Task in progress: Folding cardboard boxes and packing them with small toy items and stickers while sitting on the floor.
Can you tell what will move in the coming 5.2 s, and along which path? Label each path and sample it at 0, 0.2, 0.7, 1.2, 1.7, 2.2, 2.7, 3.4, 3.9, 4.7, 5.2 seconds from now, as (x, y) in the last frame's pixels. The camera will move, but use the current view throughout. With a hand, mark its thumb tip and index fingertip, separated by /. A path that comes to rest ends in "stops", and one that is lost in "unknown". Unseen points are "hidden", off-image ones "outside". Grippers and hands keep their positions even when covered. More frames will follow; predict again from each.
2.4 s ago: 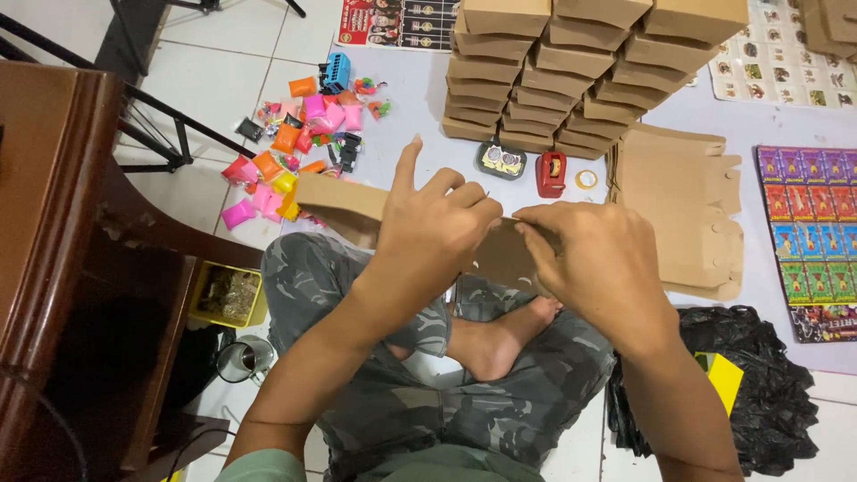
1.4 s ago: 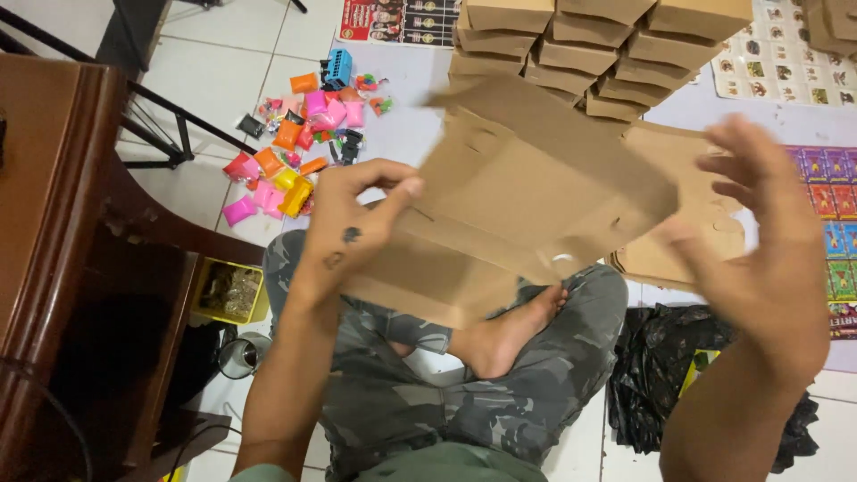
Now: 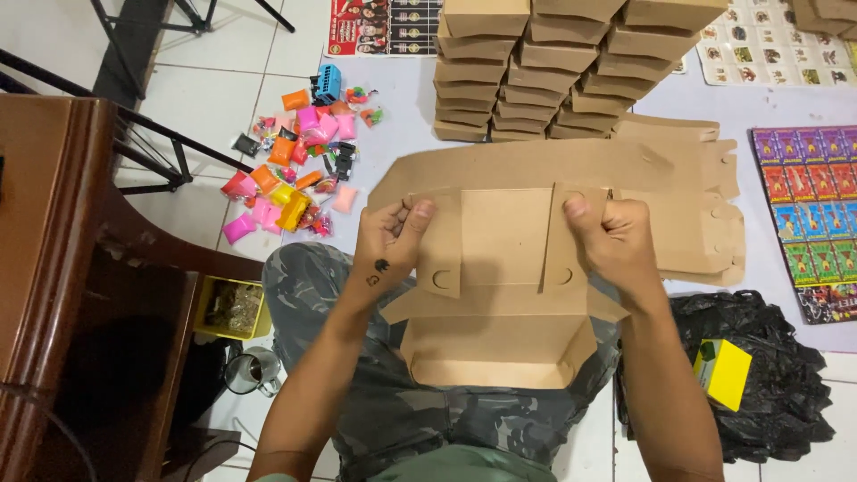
brown folding cardboard box: (502, 261) (500, 266) (500, 236) (499, 235) (490, 247) (491, 277) (490, 279) (478, 265) (481, 276) (469, 270) (524, 141)
left hand: (430, 195)/(436, 225) (425, 193)/(443, 216) (421, 231)/(421, 185) (404, 204)/(396, 176) (380, 197)/(398, 166) (345, 201)/(383, 226) (448, 240)/(452, 232) (468, 226)/(474, 224) (431, 237)/(423, 234) (464, 227)/(465, 202) (314, 212)/(285, 189)
right hand: (575, 200)/(600, 260) (571, 208)/(582, 229) (597, 235)/(571, 163) (599, 211)/(605, 168) (615, 200)/(633, 175) (604, 244)/(600, 233) (594, 277)/(569, 244) (528, 243)/(525, 242) (566, 247)/(554, 247) (503, 252)/(489, 206) (670, 146)/(666, 135)

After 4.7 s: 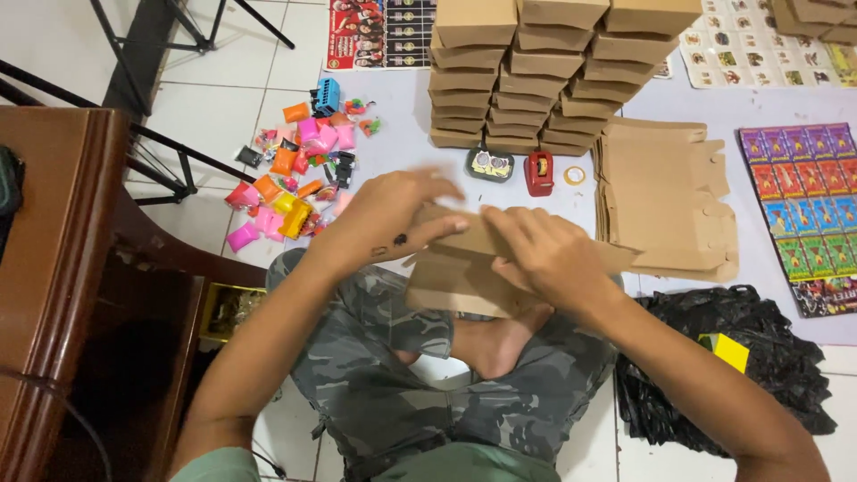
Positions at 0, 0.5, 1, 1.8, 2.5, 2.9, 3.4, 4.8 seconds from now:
brown folding cardboard box: (466, 268) (517, 147) (480, 154) (436, 158) (421, 207) (403, 204) (408, 193) (416, 251)
left hand: (461, 225)/(462, 202) (317, 213)/(290, 192) (382, 233)/(398, 196) (388, 203)/(378, 190) (472, 197)/(464, 199) (482, 230)/(476, 211) (491, 230)/(472, 200) (471, 262)/(490, 239)
right hand: (499, 252)/(485, 206) (655, 147)/(652, 138) (633, 188)/(602, 165) (568, 194)/(566, 180) (505, 209)/(506, 215) (524, 214)/(519, 220) (527, 216)/(518, 224) (509, 230)/(507, 232)

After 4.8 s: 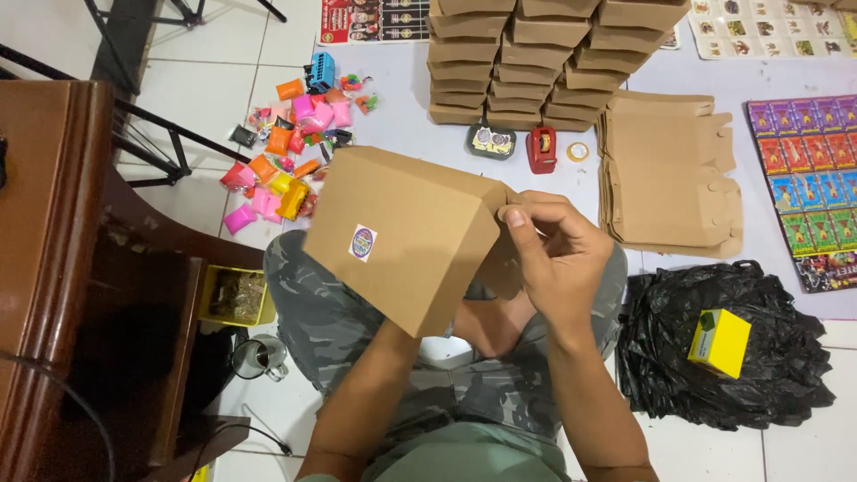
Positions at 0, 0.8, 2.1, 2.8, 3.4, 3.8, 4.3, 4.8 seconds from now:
brown folding cardboard box: (415, 234) (405, 237) (438, 258) (470, 272) (575, 234) (543, 253) (539, 225) (518, 190)
left hand: (472, 244)/(491, 220) (439, 247)/(446, 233) (440, 262)/(436, 255) (542, 287)/(524, 282) (551, 338)/(570, 301) (502, 294)/(442, 184) (430, 207)/(446, 202) (419, 186)/(446, 166)
right hand: (512, 211)/(510, 213) (511, 211)/(511, 208) (515, 243)/(513, 229) (562, 254)/(576, 228) (567, 251)/(583, 225) (536, 256)/(553, 226) (519, 243)/(544, 202) (511, 206)/(530, 186)

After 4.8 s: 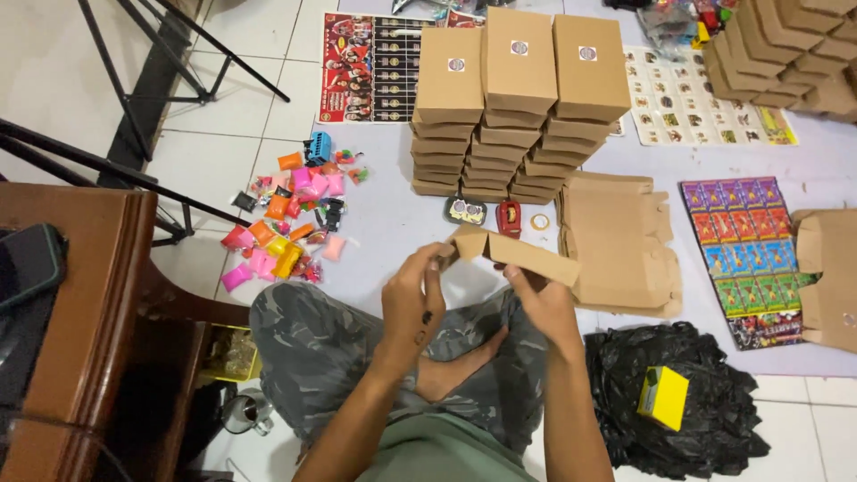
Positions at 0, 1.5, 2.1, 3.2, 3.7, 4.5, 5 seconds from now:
brown folding cardboard box: (502, 261) (555, 243) (528, 254) (532, 257) (520, 245) (522, 284) (508, 266)
left hand: (431, 262)/(450, 248) (483, 273)/(489, 272) (478, 252)/(481, 247) (462, 238)/(468, 239) (464, 245)/(469, 241) (464, 244)/(469, 235) (472, 246)/(468, 240)
right hand: (497, 270)/(513, 253) (499, 270)/(509, 267) (491, 268)/(498, 252) (478, 252)/(485, 240) (469, 253)/(477, 241) (477, 262)/(463, 256) (489, 247)/(457, 246)

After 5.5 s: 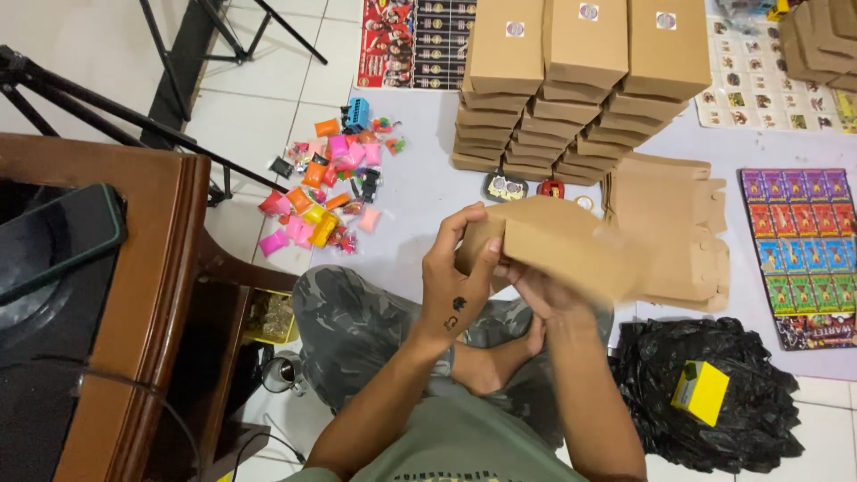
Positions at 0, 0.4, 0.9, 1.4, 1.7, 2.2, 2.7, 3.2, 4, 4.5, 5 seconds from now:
brown folding cardboard box: (549, 248) (535, 233) (528, 233) (563, 208) (501, 168) (500, 144) (520, 138) (556, 182) (549, 185) (545, 186) (559, 199)
left hand: (498, 238)/(484, 210) (500, 238)/(476, 209) (523, 262)/(486, 209) (523, 270)/(473, 211) (467, 208)/(437, 186) (476, 217)/(423, 178) (484, 208)/(459, 232) (504, 232)/(496, 229) (498, 220)/(497, 217) (496, 225)/(496, 224) (515, 246)/(511, 224)
right hand: (560, 219)/(508, 221) (489, 235)/(506, 218) (494, 222)/(505, 225) (477, 235)/(492, 238) (511, 253)/(505, 212) (504, 236)/(502, 230) (498, 229)/(498, 221) (504, 231)/(504, 231) (505, 232)/(505, 232) (502, 237)/(506, 215) (520, 233)/(517, 219)

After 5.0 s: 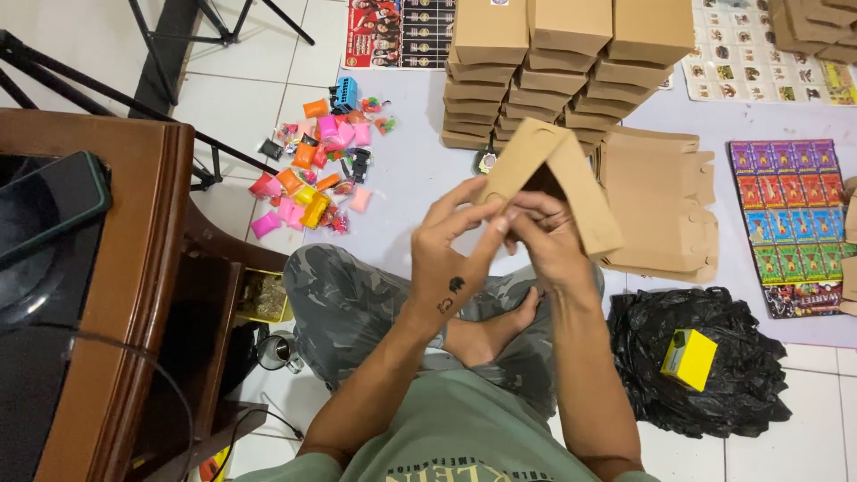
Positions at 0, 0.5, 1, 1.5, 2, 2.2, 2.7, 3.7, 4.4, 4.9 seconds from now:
brown folding cardboard box: (549, 177) (555, 189) (555, 192) (520, 166) (563, 182) (571, 185) (559, 165) (481, 226) (478, 227) (429, 216)
left hand: (505, 222)/(501, 201) (523, 237)/(518, 223) (529, 247)/(526, 229) (516, 227)/(491, 235) (529, 241)/(510, 220) (530, 247)/(514, 230) (523, 237)/(508, 219) (471, 284)/(453, 269) (457, 260)/(441, 268) (433, 236)/(405, 231)
right hand: (512, 214)/(509, 201) (526, 218)/(508, 205) (522, 223)/(511, 205) (526, 201)/(503, 211) (518, 219)/(503, 215) (521, 220)/(505, 216) (527, 212)/(510, 211) (491, 334)/(491, 330) (474, 336)/(482, 325) (564, 216)/(531, 194)

